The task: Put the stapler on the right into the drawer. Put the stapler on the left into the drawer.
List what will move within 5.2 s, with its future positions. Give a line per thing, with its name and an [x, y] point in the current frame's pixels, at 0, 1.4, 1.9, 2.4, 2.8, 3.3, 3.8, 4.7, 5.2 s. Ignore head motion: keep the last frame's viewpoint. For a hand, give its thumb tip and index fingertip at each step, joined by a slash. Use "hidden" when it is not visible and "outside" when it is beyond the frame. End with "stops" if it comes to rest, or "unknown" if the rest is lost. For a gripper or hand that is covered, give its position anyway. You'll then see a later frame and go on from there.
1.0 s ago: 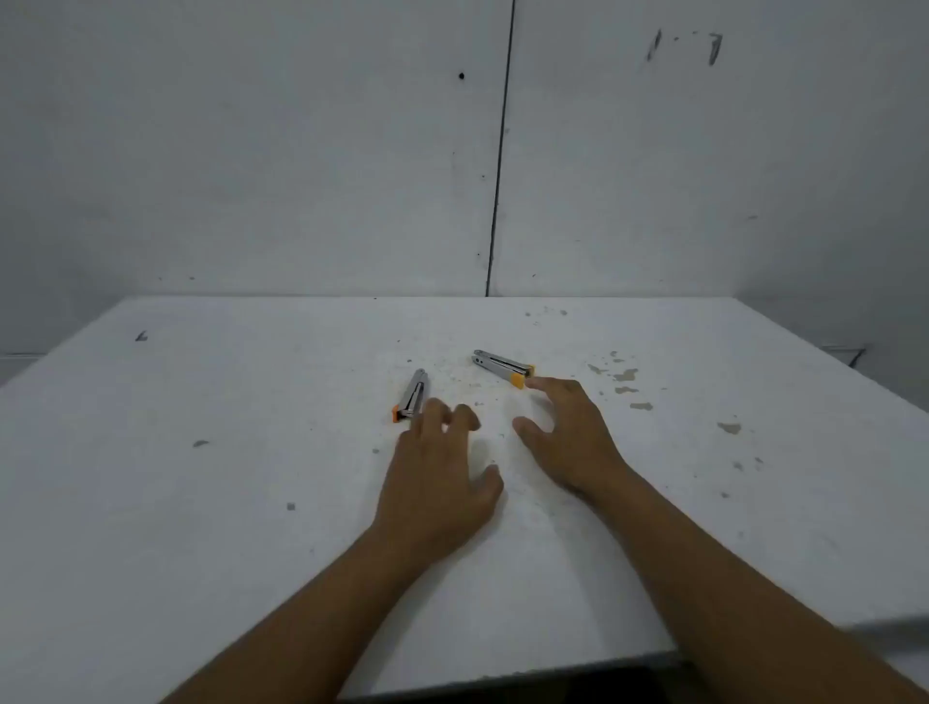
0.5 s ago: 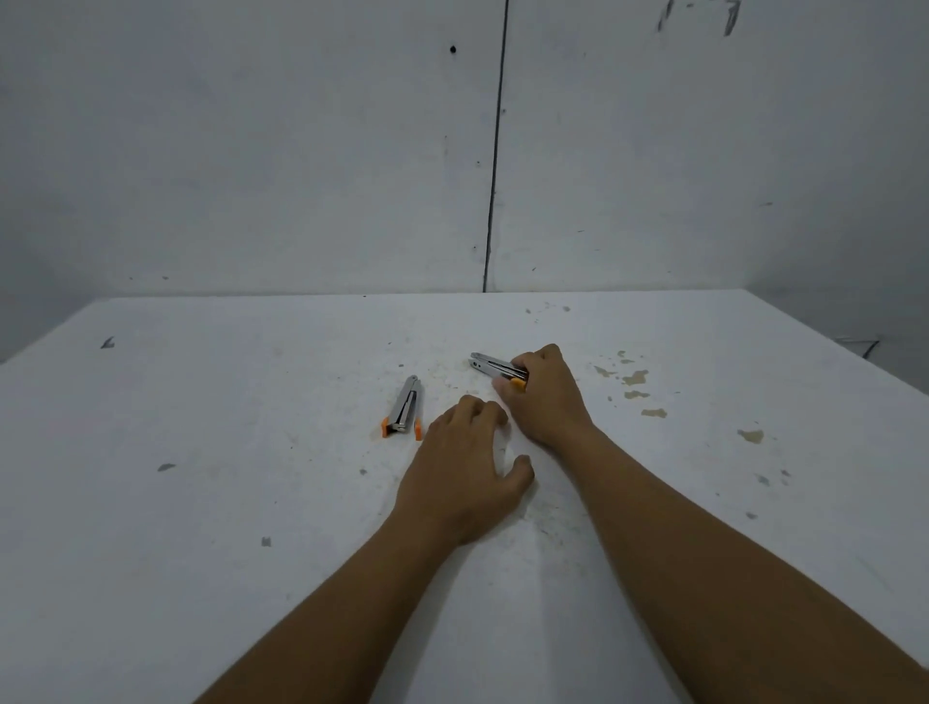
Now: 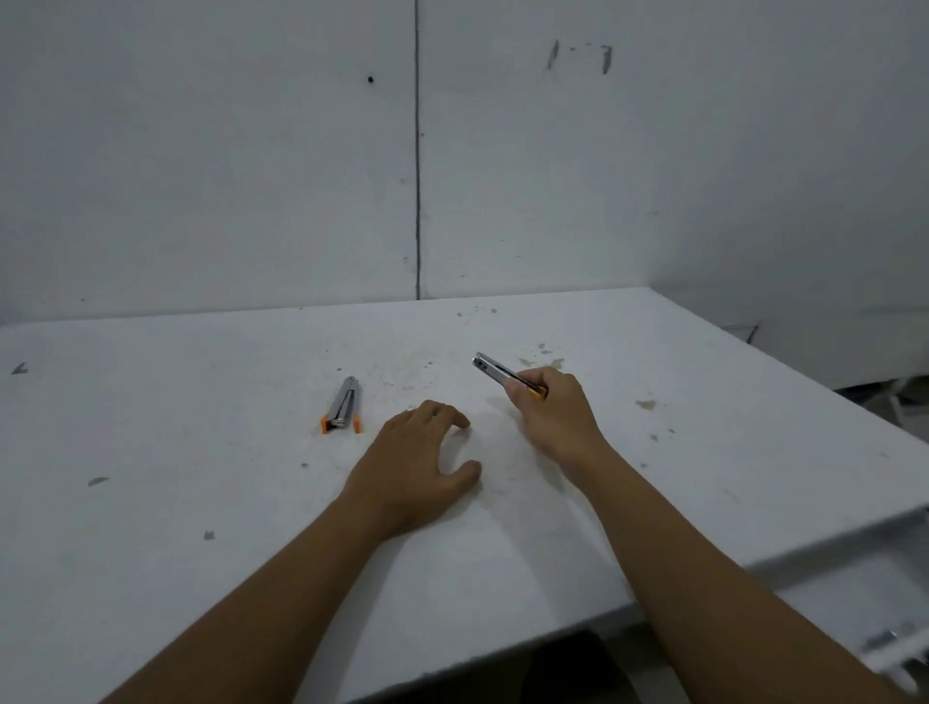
silver stapler with orange tips: [509, 376] [777, 620] [787, 628] stops
silver stapler with orange tips: [343, 405] [343, 405] [343, 405] [343, 405] [354, 396] [387, 355] [554, 411] [890, 595] [891, 612]
left hand: [480, 462]/[469, 427] [684, 526]/[671, 494] [587, 483]/[577, 451] [372, 428]/[331, 398] [360, 388]/[333, 425] [382, 362]/[425, 372] [558, 436]/[541, 410] [913, 616]/[861, 600] [862, 593]/[869, 598]
right hand: [512, 379]/[511, 385] [810, 628]/[784, 597] [618, 493]/[615, 464] [466, 450]/[471, 418] [470, 452]/[472, 423] [471, 455]/[472, 424] [634, 476]/[627, 439] outside/[924, 672] [912, 684]/[911, 675]

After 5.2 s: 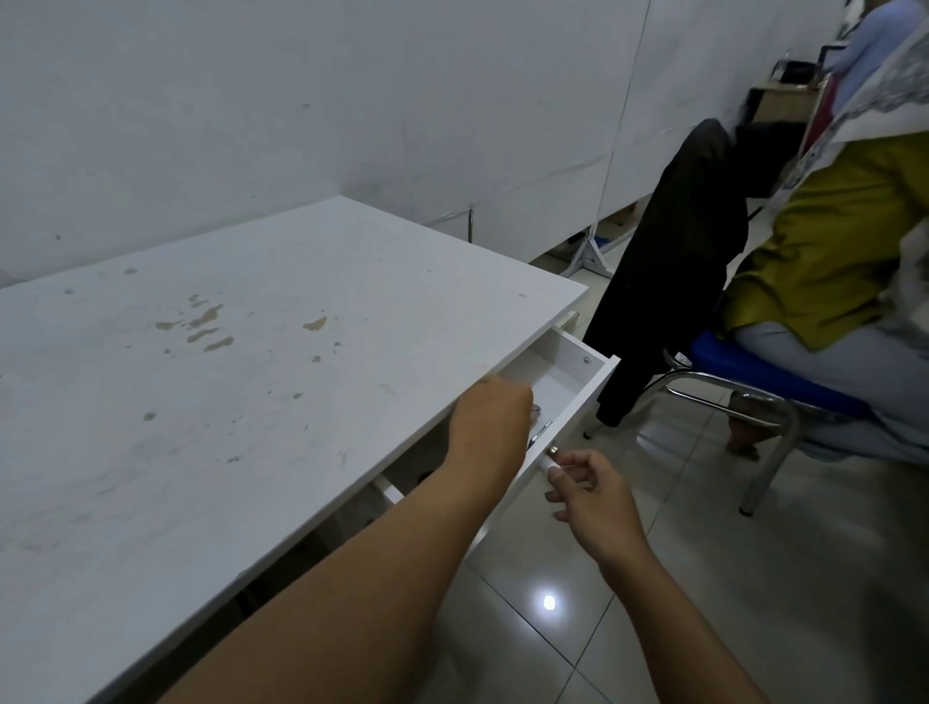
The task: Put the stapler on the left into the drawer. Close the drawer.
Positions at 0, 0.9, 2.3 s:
white desk drawer: [534, 421] [505, 443] [456, 427]
left hand: [512, 419]/[514, 421] [350, 410]/[361, 371] [335, 404]/[340, 370]
right hand: [555, 468]/[554, 462] [554, 467]/[550, 452] [490, 407]/[504, 387]

